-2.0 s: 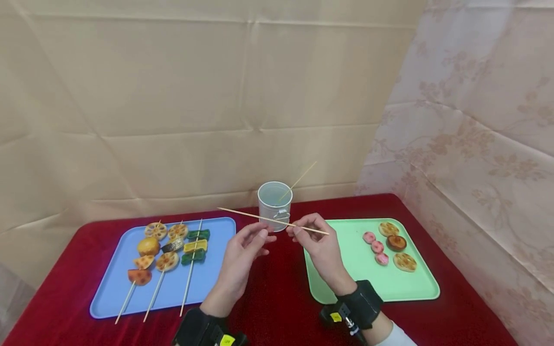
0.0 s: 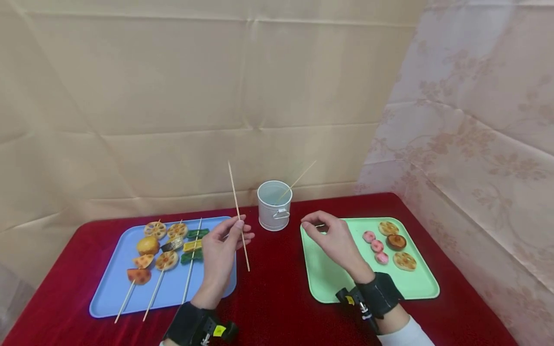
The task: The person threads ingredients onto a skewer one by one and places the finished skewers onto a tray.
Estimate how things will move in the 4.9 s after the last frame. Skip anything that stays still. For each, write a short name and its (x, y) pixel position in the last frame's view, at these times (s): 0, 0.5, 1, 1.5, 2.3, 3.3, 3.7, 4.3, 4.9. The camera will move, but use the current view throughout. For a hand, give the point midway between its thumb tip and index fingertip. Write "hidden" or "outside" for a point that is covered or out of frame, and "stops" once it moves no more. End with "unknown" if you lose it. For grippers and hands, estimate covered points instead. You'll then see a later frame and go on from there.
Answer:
bamboo skewer: (239, 216) (247, 229) (252, 234) (252, 235) (255, 238) (262, 246) (266, 250) stops
pink meatball: (369, 236) hidden hidden hidden (332, 224) (304, 211) stops
left hand: (245, 219) (249, 234) (251, 240) (251, 241) (253, 245) (261, 252) stops
right hand: (304, 224) (352, 217) (363, 232) (368, 237) (328, 222) (308, 206) (308, 206) (302, 208) (304, 209)

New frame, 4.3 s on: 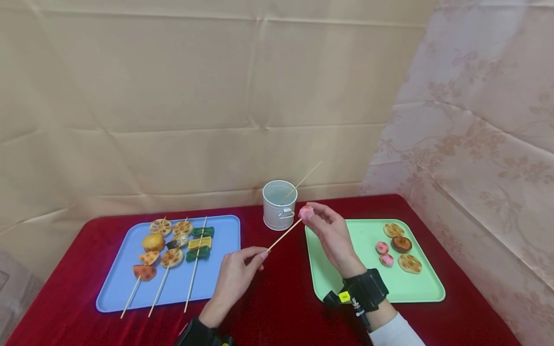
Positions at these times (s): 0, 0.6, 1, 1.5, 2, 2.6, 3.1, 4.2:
pink meatball: (306, 213) (309, 213) (310, 211) (309, 213) (309, 214) (305, 216) (305, 220) (274, 244)
right hand: (308, 208) (310, 209) (311, 208) (310, 208) (309, 210) (305, 214) (304, 218) (273, 241)

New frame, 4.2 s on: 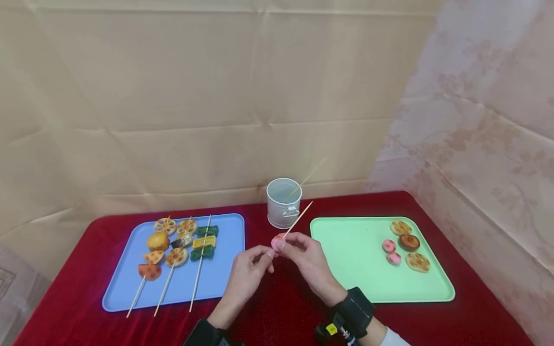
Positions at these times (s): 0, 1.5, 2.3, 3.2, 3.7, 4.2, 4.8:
bamboo skewer: (275, 250) (269, 246) (263, 242) (263, 242) (264, 243) (266, 245) (268, 246)
pink meatball: (279, 243) (270, 244) (262, 241) (263, 241) (264, 242) (267, 244) (269, 245)
pink meatball: (389, 246) (389, 246) hidden hidden (354, 223) (324, 215) (312, 208)
left hand: (276, 253) (267, 255) (259, 252) (260, 251) (261, 253) (264, 254) (265, 255)
right hand: (277, 240) (370, 223) (382, 241) (379, 234) (351, 217) (322, 211) (317, 203)

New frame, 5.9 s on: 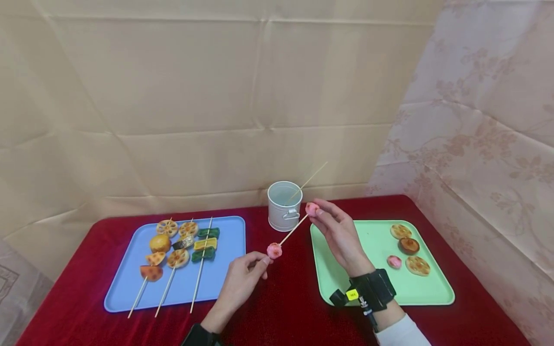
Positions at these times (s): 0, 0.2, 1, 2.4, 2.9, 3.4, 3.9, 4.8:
pink meatball: (312, 209) (309, 211) (299, 222) (284, 238) stops
right hand: (316, 205) (313, 207) (300, 220) (307, 219) (345, 218) (371, 230) (386, 246) (395, 257)

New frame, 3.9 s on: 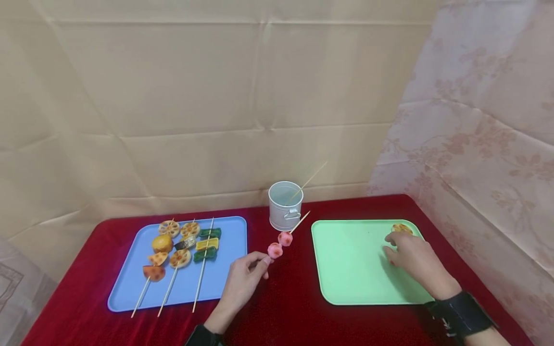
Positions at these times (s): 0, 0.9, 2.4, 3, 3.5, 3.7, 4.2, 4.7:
pink meatball: hidden hidden (326, 207) (323, 208) (323, 209) (322, 208) (319, 210) (311, 217)
right hand: (387, 245) (395, 256) (325, 208) (322, 206) (323, 205) (324, 204) (321, 207) (313, 214)

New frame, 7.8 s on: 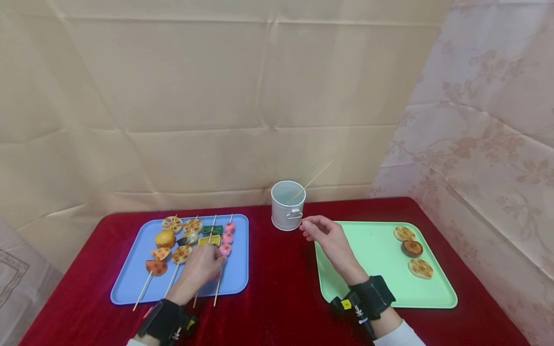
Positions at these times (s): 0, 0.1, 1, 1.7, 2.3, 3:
bamboo skewer: (223, 259) (223, 260) (227, 243) stops
left hand: (224, 263) (225, 263) (227, 250) (263, 240) stops
right hand: (304, 223) (303, 223) (302, 224) (305, 223) (323, 197) (320, 172)

